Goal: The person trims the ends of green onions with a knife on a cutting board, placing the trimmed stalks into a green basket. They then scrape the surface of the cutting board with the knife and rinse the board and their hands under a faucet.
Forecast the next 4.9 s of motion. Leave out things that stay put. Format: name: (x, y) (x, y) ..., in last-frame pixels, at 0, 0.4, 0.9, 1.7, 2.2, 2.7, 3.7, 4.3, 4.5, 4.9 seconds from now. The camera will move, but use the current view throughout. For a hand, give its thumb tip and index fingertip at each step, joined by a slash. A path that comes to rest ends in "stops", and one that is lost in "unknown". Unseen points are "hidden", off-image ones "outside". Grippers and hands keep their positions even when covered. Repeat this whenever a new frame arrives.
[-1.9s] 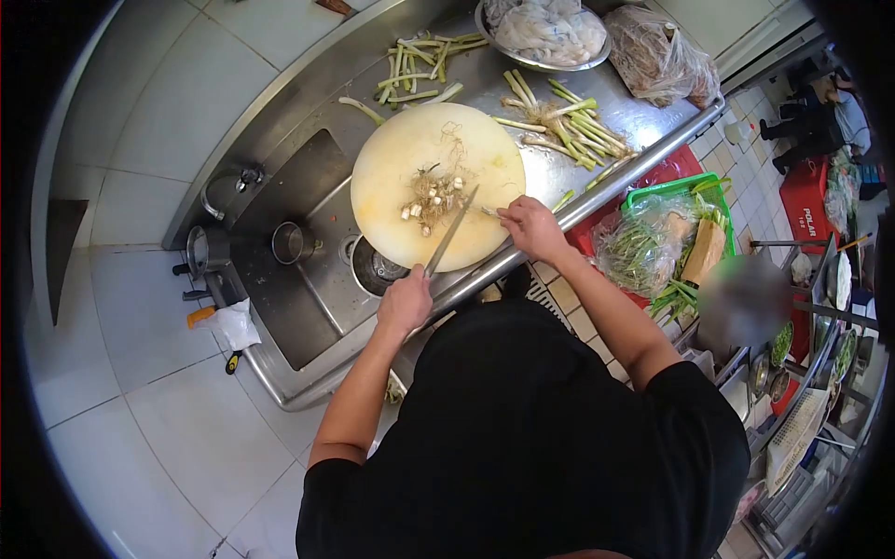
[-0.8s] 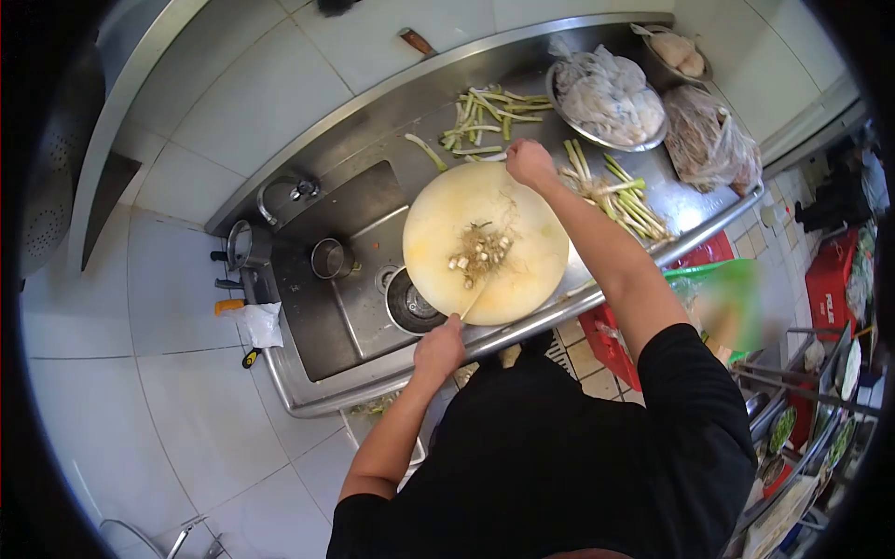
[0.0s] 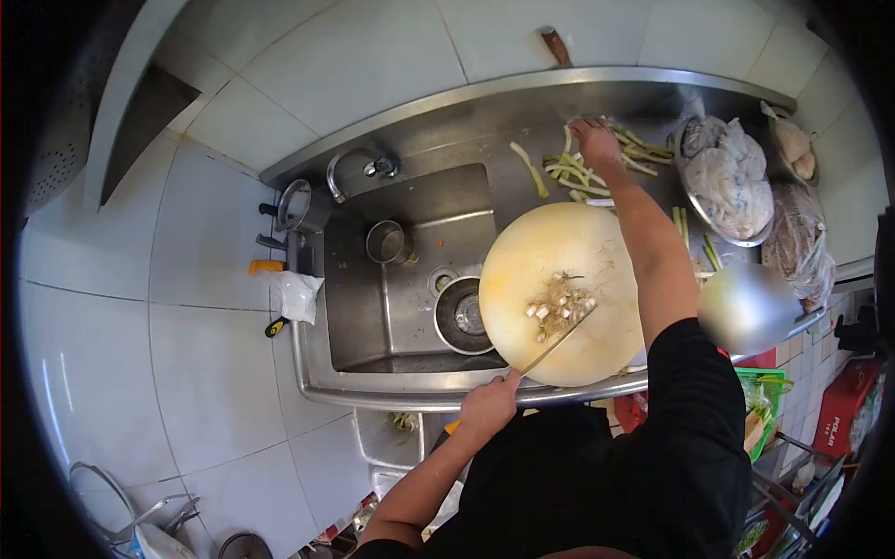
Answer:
kitchen knife: (555, 342) (551, 342) (568, 353) (572, 346) (573, 349) (570, 340) (587, 321) (563, 322) (575, 364) (578, 357)
green onion: (571, 137) (613, 253) (608, 347) hidden hidden hidden hidden hidden hidden hidden
green onion: hidden hidden hidden (692, 305) (616, 340) hidden hidden hidden hidden hidden
bunch of green onions: (681, 224) (681, 224) (681, 224) (681, 224) (681, 224) (682, 233) (659, 291) (622, 331) (617, 342) (617, 344)
left hand: (511, 392)/(512, 378) (514, 380)/(510, 376) (523, 385)/(515, 377) (531, 382)/(522, 373) (537, 384)/(527, 379) (532, 377)/(523, 369) (554, 360)/(549, 354) (527, 366)/(520, 358) (531, 392)/(523, 384) (533, 389)/(525, 381)
right hand: (579, 138)/(575, 133) (624, 267)/(628, 257) (610, 359)/(611, 357) (692, 321)/(699, 314) (624, 358)/(625, 355) (703, 253)/(708, 233) (686, 305)/(671, 303) (622, 355)/(633, 344) (622, 371)/(630, 364) (622, 371)/(630, 364)

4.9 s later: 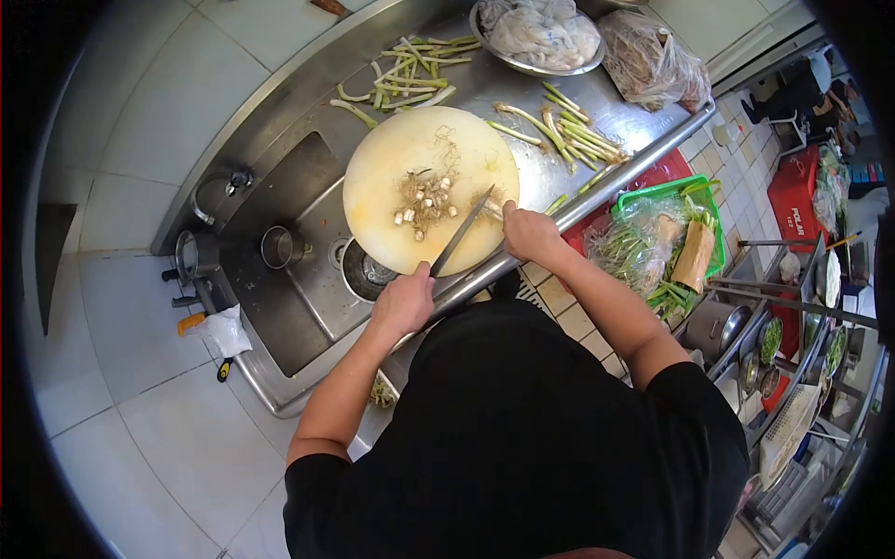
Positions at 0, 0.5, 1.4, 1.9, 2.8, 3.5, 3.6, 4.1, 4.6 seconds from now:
kitchen knife: (459, 235) (459, 237) (467, 226) (438, 224) (451, 238) (447, 239) (446, 233) (452, 208) (442, 237)
bunch of green onions: (501, 212) (498, 215) (416, 82) (359, 107) (359, 107) (359, 107) (359, 107) (359, 107) hidden
green onion: (515, 134) (515, 134) (515, 134) (548, 132) (493, 216) hidden hidden hidden hidden
green onion: (533, 122) (533, 122) (533, 122) (533, 122) (533, 122) (536, 121) (542, 102) (510, 230) (464, 112)
green onion: hidden hidden hidden hidden hidden hidden hidden (558, 143) (542, 164)
left hand: (434, 283)/(425, 282) (434, 279)/(425, 276) (446, 271)/(435, 270) (423, 267)/(415, 266) (428, 282)/(419, 282) (428, 286)/(419, 285) (428, 284)/(419, 283) (432, 270)/(422, 270) (422, 282)/(414, 282)
right hand: (514, 230)/(519, 221) (513, 229)/(517, 221) (494, 59)/(501, 52) (547, 115)/(548, 114) (501, 218)/(502, 215) (565, 142)/(569, 137) (568, 138)/(573, 137) (549, 252)/(554, 246) (514, 119)/(523, 105)

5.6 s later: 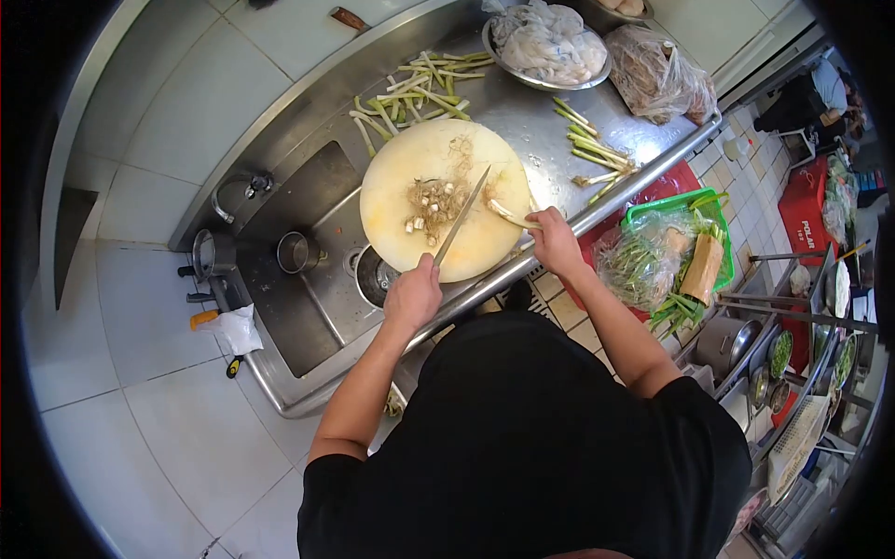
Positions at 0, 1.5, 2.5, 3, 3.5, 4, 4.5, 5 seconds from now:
kitchen knife: (460, 221) (456, 248) (469, 242) (465, 238) (470, 257) (456, 224) (456, 229) (464, 249)
green onion: (515, 218) (437, 87) hidden hidden hidden hidden hidden hidden
green onion: (509, 215) (537, 209) (511, 217) hidden hidden hidden hidden hidden
small bunch of green onions: (598, 179) (598, 179) (598, 179) (598, 179) (568, 154) (523, 192) (496, 209) (494, 220)
left hand: (438, 270)/(428, 270) (438, 294)/(430, 290) (453, 281)/(443, 280) (446, 284)/(437, 281) (440, 295)/(433, 291) (439, 262)/(433, 264) (441, 267)/(434, 267) (446, 286)/(438, 284)
right hand: (536, 232)/(533, 219) (530, 134)/(525, 116) (522, 224)/(529, 223) (578, 146)/(572, 137) (567, 158)/(569, 159) (527, 200)/(529, 194) (509, 216)/(509, 212) (502, 229)/(500, 221)

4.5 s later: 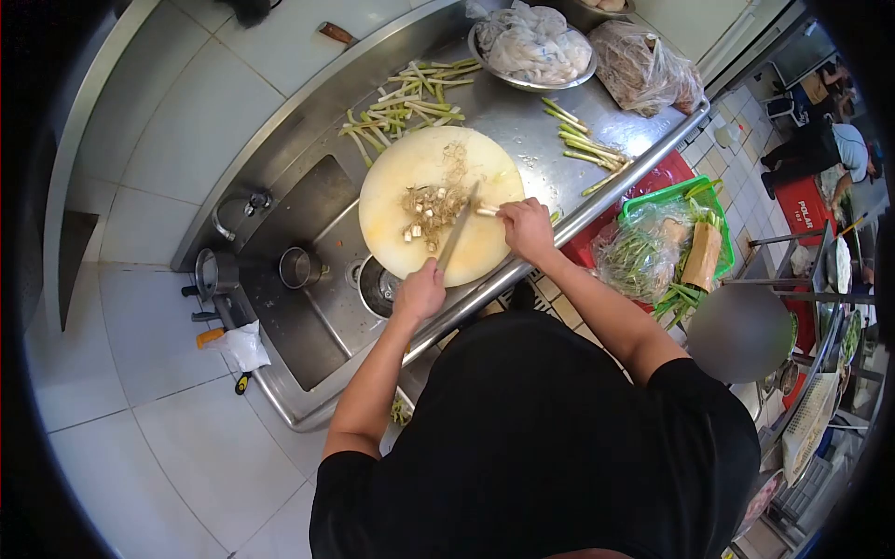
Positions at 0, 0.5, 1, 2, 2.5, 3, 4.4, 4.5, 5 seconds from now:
kitchen knife: (454, 233) (464, 253) (470, 245) (469, 233) (458, 230) (456, 224) (466, 237) stops
bunch of green onions: (592, 150) (592, 150) (592, 150) (584, 146) (542, 126) (510, 213) (510, 221) (510, 220) (516, 228)
left hand: (442, 272)/(435, 272) (449, 290)/(441, 289) (457, 294)/(448, 288) (456, 280)/(445, 277) (443, 273)/(434, 270) (444, 271)/(436, 271) (452, 282)/(444, 281) stops
right hand: (506, 218)/(505, 213) (500, 231)/(498, 224) (508, 238)/(504, 230) (590, 153)/(590, 149) (533, 135)/(529, 130) (543, 202)/(529, 204) (528, 222)/(527, 221) (532, 223)/(528, 222) (535, 229)/(535, 226)

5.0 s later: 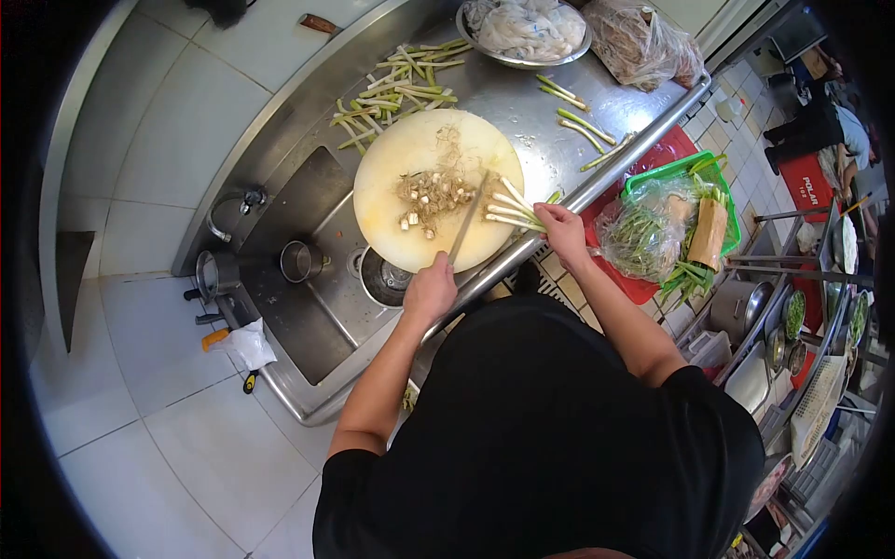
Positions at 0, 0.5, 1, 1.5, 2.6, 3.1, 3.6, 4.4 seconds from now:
kitchen knife: (467, 222) (469, 222) (469, 225) (472, 231) (485, 217) (476, 226) (457, 226) (470, 231)
bunch of green onions: (516, 210) (510, 206) (503, 205) (503, 207) (509, 191) (407, 81) hidden hidden
green onion: (551, 200) (551, 200) (551, 200) (551, 200) (551, 200) (551, 200) (566, 187) (535, 186)
left hand: (454, 267)/(446, 267) (453, 266)/(445, 264) (454, 272)/(446, 271) (452, 280)/(443, 278) (472, 261)/(463, 253) (460, 275)/(450, 269) (444, 268)/(433, 268) (452, 274)/(443, 274)
right hand: (535, 211)/(535, 207) (524, 227)/(521, 196) (513, 224)/(517, 194) (513, 222)/(514, 198) (523, 197)/(523, 178) (546, 197)/(529, 194) (587, 180)/(581, 175) (548, 186)/(550, 185)

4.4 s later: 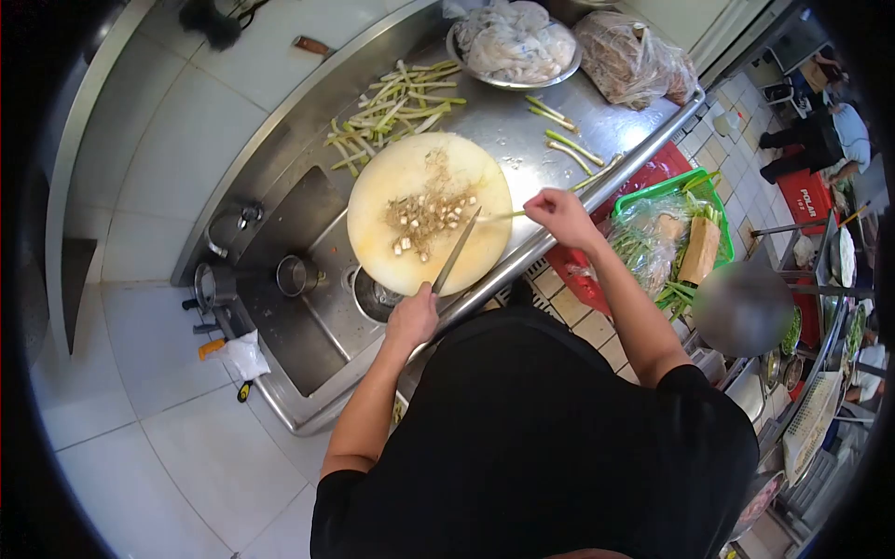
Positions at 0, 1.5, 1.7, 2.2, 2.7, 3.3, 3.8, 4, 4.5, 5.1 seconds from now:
kitchen knife: (454, 254) (460, 243) (460, 242) (457, 257) (449, 224) (465, 248) (452, 253) (441, 235) (459, 245) (459, 262)
green onion: (596, 173) (536, 212) (496, 122) hidden hidden hidden hidden hidden hidden hidden
green onion: (571, 155) (571, 155) (571, 155) (562, 151) (502, 219) (424, 109) hidden hidden hidden hidden
green onion: (573, 145) (573, 145) (573, 145) (573, 145) (573, 145) (573, 145) (554, 138) (532, 181) (537, 211) hidden
left hand: (435, 296)/(428, 296) (444, 287)/(435, 288) (444, 284)/(436, 286) (440, 301)/(433, 302) (436, 276)/(429, 277) (447, 291)/(438, 290) (436, 298)/(428, 297) (431, 283)/(424, 284) (441, 289)/(432, 288) (448, 309)/(439, 307)
right hand: (530, 211)/(533, 210) (551, 213)/(551, 209) (516, 138)/(519, 109) (573, 166)/(575, 161) (516, 228)/(521, 225) (496, 106)/(502, 89) (547, 152)/(554, 143) (540, 180)/(545, 178) (542, 212)/(545, 208) (549, 118)/(544, 96)

